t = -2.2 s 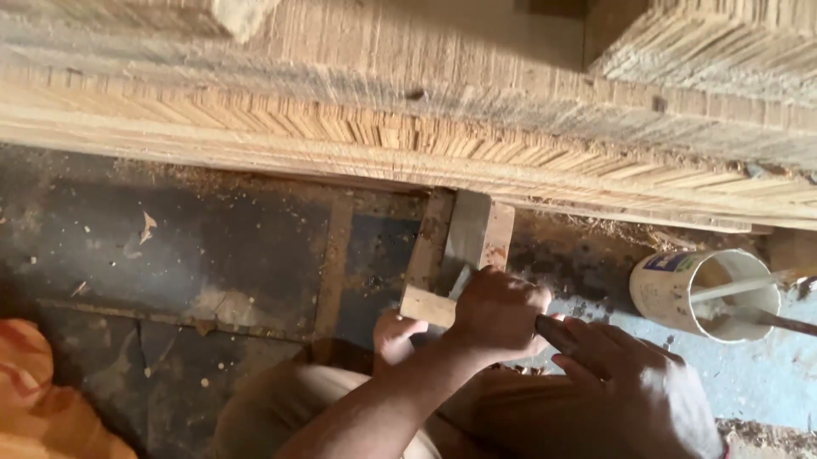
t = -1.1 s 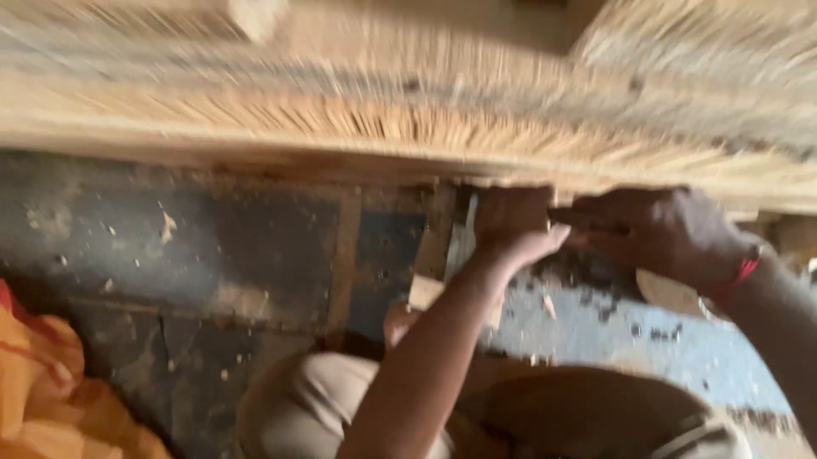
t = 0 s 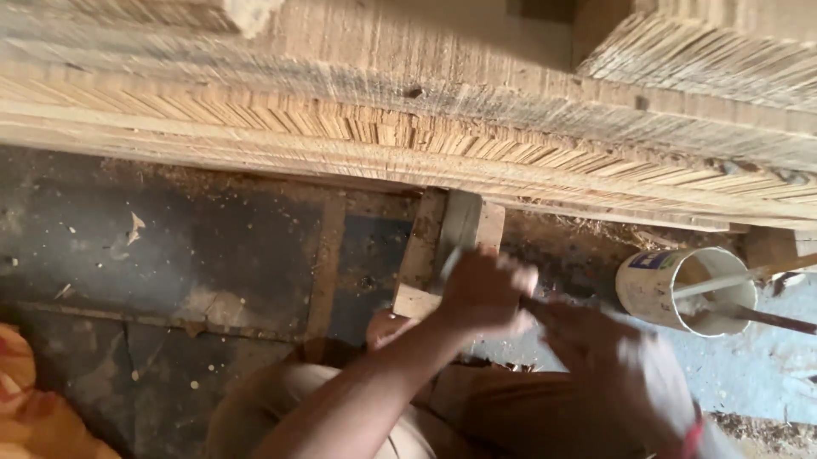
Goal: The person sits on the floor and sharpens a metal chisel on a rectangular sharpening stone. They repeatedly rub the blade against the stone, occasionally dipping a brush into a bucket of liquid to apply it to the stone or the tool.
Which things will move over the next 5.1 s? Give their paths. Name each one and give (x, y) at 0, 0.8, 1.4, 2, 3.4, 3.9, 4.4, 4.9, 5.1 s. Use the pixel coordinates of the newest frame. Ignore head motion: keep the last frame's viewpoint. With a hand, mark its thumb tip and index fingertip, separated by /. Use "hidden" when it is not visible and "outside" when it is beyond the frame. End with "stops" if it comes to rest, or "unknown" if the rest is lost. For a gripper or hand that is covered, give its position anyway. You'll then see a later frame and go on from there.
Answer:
wide metal chisel with wooden handle: (530, 305) (545, 258) (549, 262) (530, 344) (527, 346) (541, 290) (538, 315) (534, 321) (534, 277)
left hand: (535, 301)/(520, 284) (543, 268)/(525, 259) (546, 265)/(526, 271) (541, 327)/(509, 324) (518, 326)/(509, 324) (554, 298)/(527, 292) (541, 332)/(526, 304) (537, 320)/(507, 315) (531, 287)/(517, 279)
right hand: (546, 342)/(529, 310) (559, 298)/(552, 262) (571, 299)/(558, 273) (529, 369)/(524, 327) (528, 362)/(531, 321) (568, 304)/(548, 285) (552, 321)/(548, 289) (531, 339)/(531, 303) (541, 322)/(540, 287)

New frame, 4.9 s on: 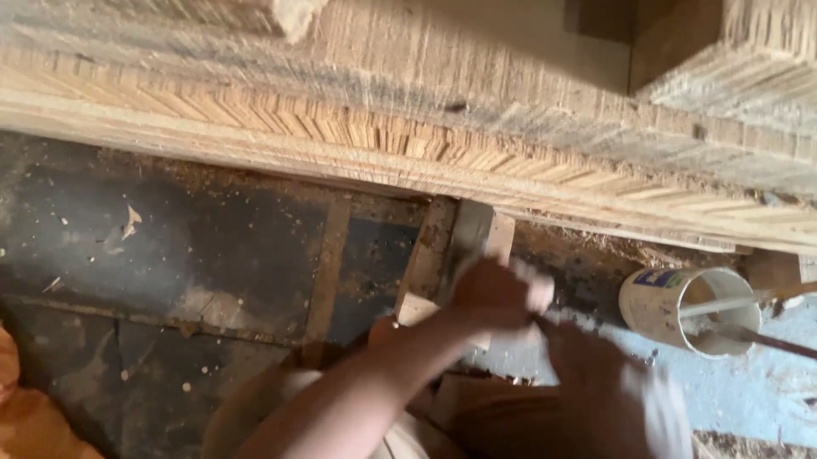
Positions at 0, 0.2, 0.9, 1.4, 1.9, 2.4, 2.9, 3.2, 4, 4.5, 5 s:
wide metal chisel with wooden handle: (543, 323) (545, 279) (550, 333) (526, 336) (516, 304) (544, 297) (554, 269) (538, 320) (544, 276) (543, 305) (541, 333)
left hand: (543, 322)/(514, 315) (539, 288)/(525, 280) (541, 316)/(527, 303) (524, 293)/(515, 280) (504, 271)/(491, 261) (504, 269)/(489, 260) (541, 252)/(520, 247) (549, 303)/(526, 299) (534, 285)/(523, 273) (546, 306)/(518, 302) (547, 341)/(525, 319)
right hand: (542, 340)/(543, 305) (552, 324)/(553, 290) (563, 348)/(559, 305) (571, 344)/(567, 333) (537, 313)/(548, 313) (586, 325)/(574, 300) (565, 314)/(552, 275) (557, 343)/(535, 310) (558, 308)/(552, 281) (549, 335)/(553, 299) (546, 347)/(538, 308)

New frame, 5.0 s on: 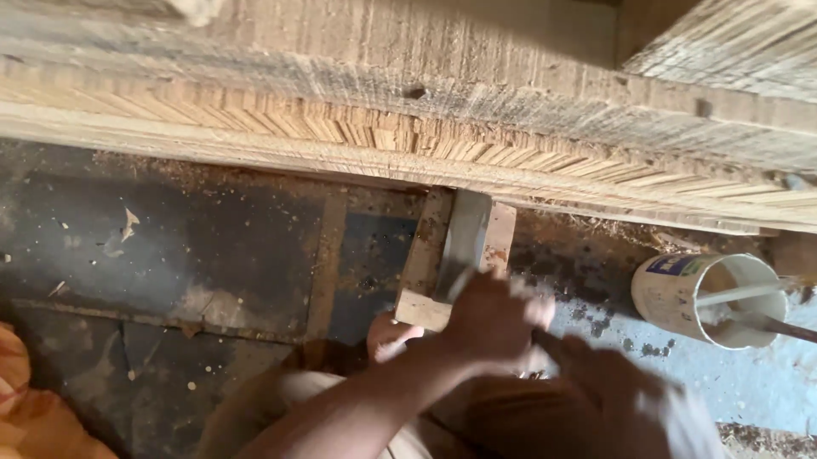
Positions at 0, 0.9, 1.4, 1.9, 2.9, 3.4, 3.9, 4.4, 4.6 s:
wide metal chisel with wooden handle: (543, 337) outside outside outside outside outside outside outside (794, 306)
left hand: (553, 343)/(529, 321) outside outside outside outside outside outside (486, 454)/outside (459, 423)/(448, 431)
right hand: (544, 353)/(536, 313) outside outside outside outside outside outside outside (808, 333)/(783, 308)

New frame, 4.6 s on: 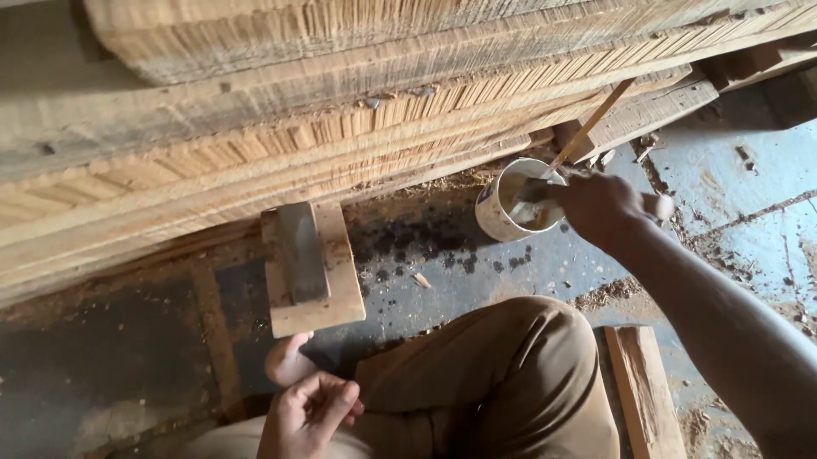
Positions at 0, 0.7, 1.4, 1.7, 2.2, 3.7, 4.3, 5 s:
wide metal chisel with wooden handle: (559, 193) (556, 190) (353, 250) (349, 243) (345, 246) (358, 285) (361, 280) (429, 418)
left hand: (350, 390)/(350, 401) (329, 375)/(333, 357) (351, 320)/(312, 257) (363, 331)/(309, 271) (360, 328)/(306, 268) (365, 357)/(309, 285) (360, 346)/(314, 272) (369, 448)/(355, 421)
right hand: (573, 207)/(556, 197) (564, 201)/(536, 193) (370, 260)/(343, 248) (373, 254)/(338, 248) (371, 253)/(329, 249) (381, 287)/(337, 268) (381, 284)/(338, 264) (421, 420)/(409, 410)

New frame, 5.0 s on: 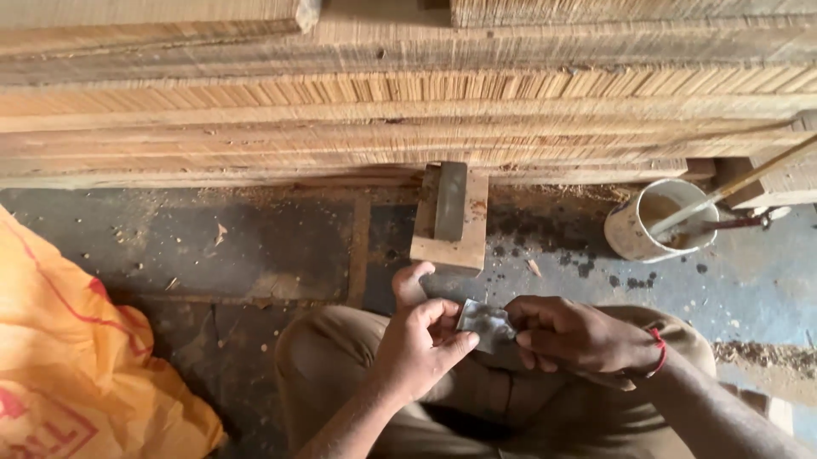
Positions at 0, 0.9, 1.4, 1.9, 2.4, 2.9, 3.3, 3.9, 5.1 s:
wide metal chisel with wooden handle: (526, 337) (532, 386) (533, 411) (537, 400) (532, 394) (527, 389) (523, 394) (560, 327) (611, 187)
left hand: (474, 334)/(464, 318) (463, 387)/(475, 360) (465, 391)/(474, 377) (474, 378)/(467, 391) (481, 351)/(483, 376) (487, 375)/(479, 372) (478, 357)/(471, 375) (458, 363)/(457, 365) (506, 291)/(498, 240)
right hand: (519, 336)/(506, 332) (533, 389)/(512, 386) (532, 433)/(517, 419) (526, 394)/(538, 416) (520, 387)/(531, 413) (515, 386)/(527, 411) (515, 391)/(533, 412) (582, 295)/(563, 327) (620, 197)/(589, 184)

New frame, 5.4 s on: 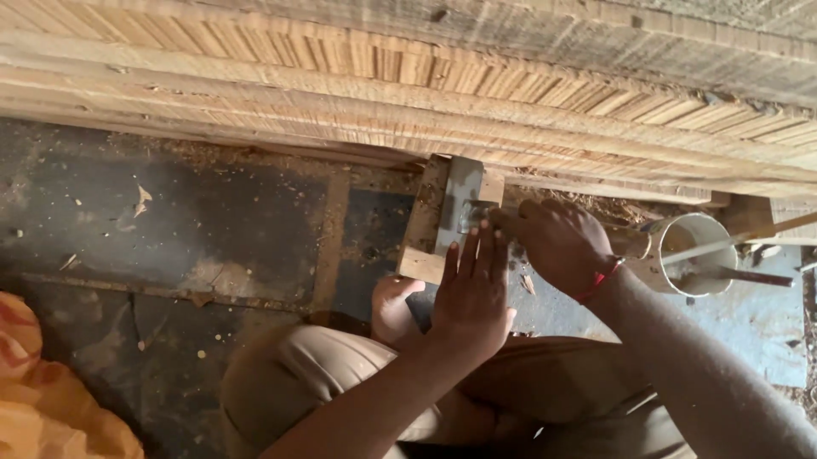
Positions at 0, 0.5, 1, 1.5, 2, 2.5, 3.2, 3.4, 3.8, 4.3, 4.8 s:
wide metal chisel with wooden handle: (513, 224) (508, 227) (509, 249) (513, 253) (510, 260) (512, 246) (513, 201) (511, 248) (512, 247) (514, 250) (512, 255)
left hand: (512, 309)/(499, 234) (495, 311)/(479, 231) (482, 318)/(479, 231) (489, 313)/(485, 222) (486, 323)/(482, 232) (480, 319)/(478, 233) (486, 281)/(490, 200) (481, 315)/(489, 233) (480, 312)/(487, 224) (483, 321)/(487, 232) (477, 327)/(479, 242)
right hand: (523, 229)/(495, 215) (503, 247)/(479, 224) (504, 240)/(485, 211) (505, 248)/(487, 213) (498, 253)/(485, 221) (503, 255)/(480, 217) (511, 217)/(496, 186) (511, 239)/(494, 214) (506, 242)/(490, 210) (506, 249)/(492, 225) (502, 258)/(490, 225)

